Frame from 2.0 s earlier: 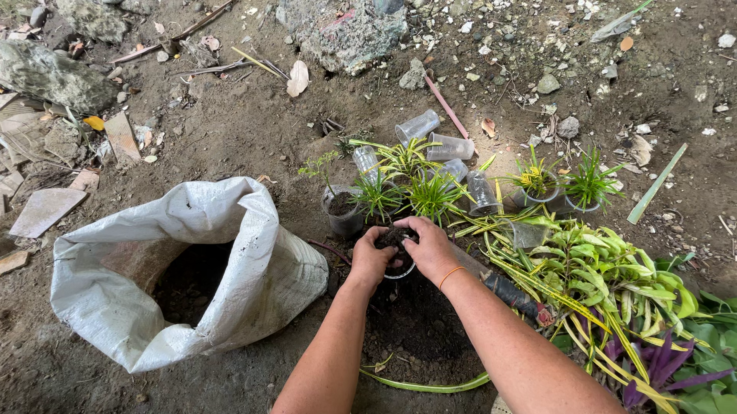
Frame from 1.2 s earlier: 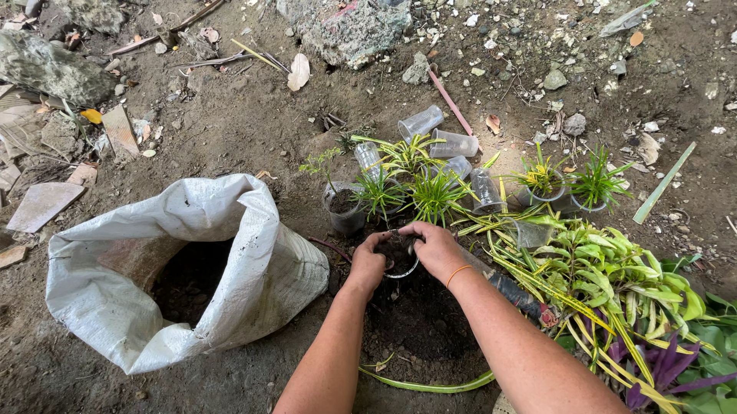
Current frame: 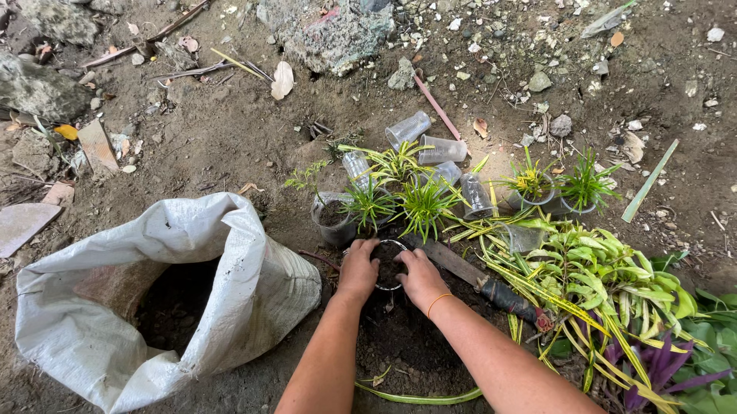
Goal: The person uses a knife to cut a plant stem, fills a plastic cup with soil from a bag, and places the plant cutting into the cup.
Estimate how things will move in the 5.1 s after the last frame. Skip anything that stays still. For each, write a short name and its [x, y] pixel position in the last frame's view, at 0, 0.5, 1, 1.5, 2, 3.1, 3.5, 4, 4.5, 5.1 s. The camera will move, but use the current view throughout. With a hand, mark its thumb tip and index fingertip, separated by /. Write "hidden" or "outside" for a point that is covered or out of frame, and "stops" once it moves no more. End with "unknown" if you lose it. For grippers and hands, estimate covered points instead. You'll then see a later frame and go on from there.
large knife with wrapped handle: [480, 283] [480, 283] [480, 283] [480, 283] [480, 283] [468, 294] [487, 304] [437, 313] [407, 264] [425, 246]
left hand: [377, 261]/[377, 242] [361, 259]/[359, 257] [382, 257]/[376, 246] [389, 255]/[378, 247] [363, 267]/[357, 251] [372, 271]/[370, 267] [368, 276]/[364, 266] [377, 282]/[367, 270] [379, 280]/[366, 265] [373, 275]/[363, 259]
right hand: [400, 277]/[400, 260] [407, 263]/[408, 259] [401, 261]/[400, 255] [385, 245]/[381, 243] [389, 263]/[386, 255] [466, 314]/[476, 290] [505, 321]/[481, 290] [481, 309]/[445, 271] [390, 262]/[396, 240] [412, 236]/[420, 223]

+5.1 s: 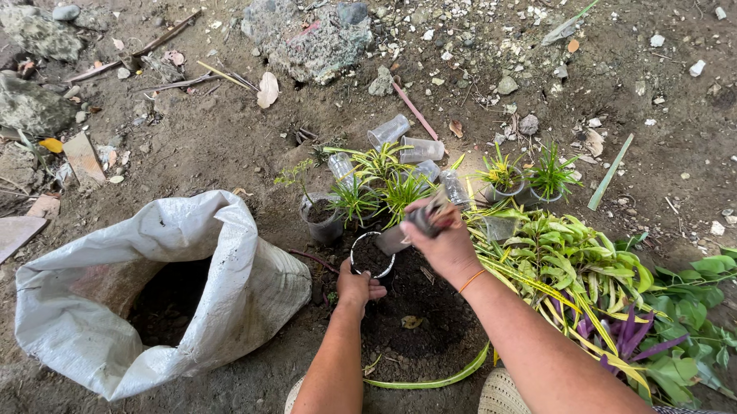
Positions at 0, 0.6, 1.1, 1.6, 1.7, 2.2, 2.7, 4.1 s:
large knife with wrapped handle: [412, 228] [408, 220] [419, 231] [420, 226] [430, 223] [406, 226] [408, 231] [414, 228]
left hand: [365, 273]/[355, 259] [365, 275]/[352, 259] [366, 276]/[353, 259] [359, 271]/[344, 262] [368, 273]/[358, 267] [365, 271]/[356, 252] [382, 277]/[376, 261] [362, 273]/[347, 262]
right hand: [400, 226]/[407, 214] [395, 226]/[401, 210] [407, 226]/[415, 212] [411, 221]/[419, 210] [425, 210]/[431, 203] [394, 232]/[401, 215] [396, 234]/[401, 219] [399, 228]/[406, 215]

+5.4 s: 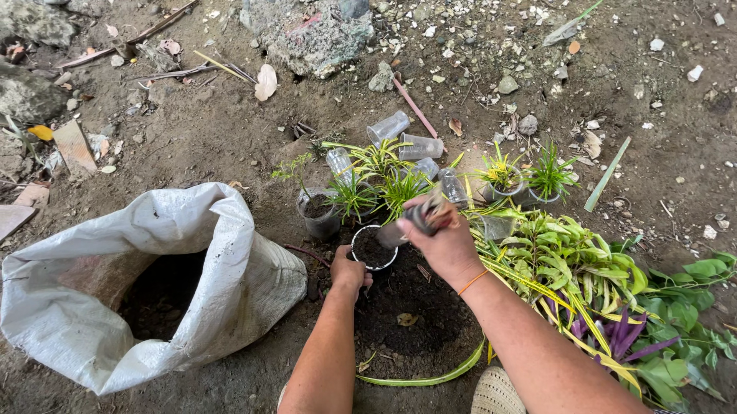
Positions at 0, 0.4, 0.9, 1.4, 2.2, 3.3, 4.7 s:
large knife with wrapped handle: [412, 223] [430, 215] [405, 225] [404, 216] [407, 228] [431, 216] [427, 221]
left hand: [360, 269]/[354, 248] [363, 263]/[350, 248] [360, 268]/[354, 249] [364, 259]/[356, 256] [358, 265]/[357, 248] [360, 267]/[353, 257] [362, 277]/[350, 263]
right hand: [398, 226]/[403, 213] [428, 202]/[436, 193] [391, 232]/[396, 218] [392, 228]/[396, 210] [393, 235]/[398, 221] [432, 204]/[441, 194] [426, 207]/[435, 199]

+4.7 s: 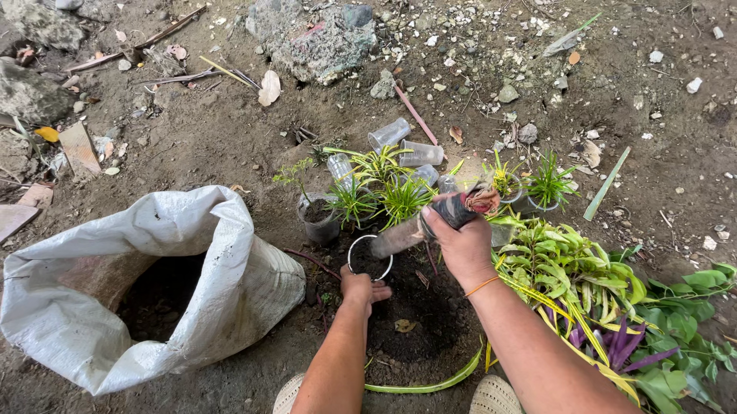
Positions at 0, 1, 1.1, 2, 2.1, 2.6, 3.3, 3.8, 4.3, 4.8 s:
large knife with wrapped handle: [426, 223] [403, 234] [404, 236] [405, 229] [402, 236] [395, 238] [398, 234] [414, 230] [400, 235] [399, 227]
left hand: [361, 278]/[349, 264] [353, 270]/[340, 262] [356, 272]/[344, 260] [357, 261]/[350, 253] [361, 267]/[359, 263] [361, 273]/[365, 266] [362, 275]/[364, 265] [354, 270]/[350, 254] [357, 270]/[352, 256] [366, 277]/[353, 264]
right hand: [425, 209]/[434, 201] [391, 231]/[400, 218] [392, 231]/[402, 219] [394, 241]/[397, 224] [388, 246]/[391, 228] [382, 251]/[385, 236] [384, 240]/[390, 225] [402, 229]/[409, 216] [387, 240]/[395, 224] [387, 235]/[390, 219]

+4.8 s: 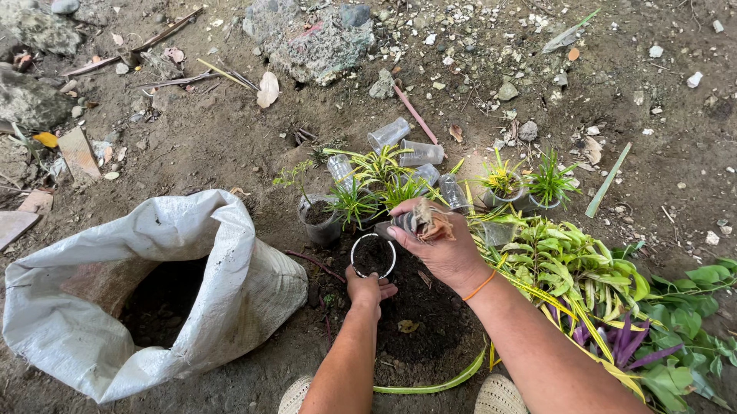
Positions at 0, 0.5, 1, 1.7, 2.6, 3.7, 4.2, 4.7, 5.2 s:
large knife with wrapped handle: [405, 225] [410, 235] [407, 238] [402, 239] [419, 227] [417, 230] [408, 228] [434, 225] [432, 226]
left hand: [372, 276]/[359, 264] [362, 274]/[358, 260] [369, 272]/[368, 257] [361, 270]/[349, 252] [365, 273]/[366, 253] [368, 278]/[368, 268] [369, 278]/[370, 270] [367, 276]/[369, 267] [367, 277]/[352, 266]
right hand: [393, 234]/[396, 218] [401, 246]/[402, 229] [396, 248]/[397, 231] [390, 245]/[395, 231] [406, 230]/[415, 216] [403, 229]/[410, 216] [395, 235]/[401, 219] [434, 211]/[440, 207] [424, 224]/[431, 214]

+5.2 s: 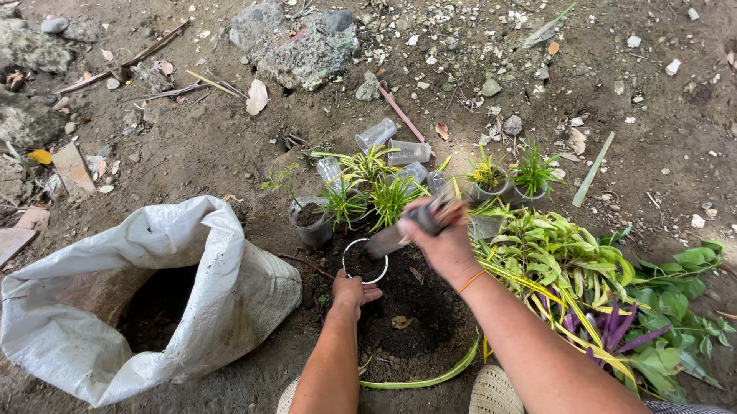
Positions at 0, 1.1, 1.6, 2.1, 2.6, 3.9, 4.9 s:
large knife with wrapped handle: [410, 227] [419, 271] [416, 269] [416, 269] [416, 269] hidden hidden
bunch of light green and yellow leafy cuttings: [549, 256] [549, 256] [551, 252] [498, 230] [528, 218] [474, 240] [461, 215]
left hand: [356, 281]/[341, 271] [354, 280]/[346, 274] [355, 282]/[349, 274] [356, 282]/[351, 274] [354, 274]/[341, 261] [430, 262]/[430, 265] [429, 255]/[427, 252]
right hand: [402, 225]/[409, 214] [452, 283]/[449, 286] [499, 301]/[541, 278] [480, 292]/[493, 256] [506, 260]/[514, 256] [436, 287]/[448, 270] [506, 235]/[509, 244]

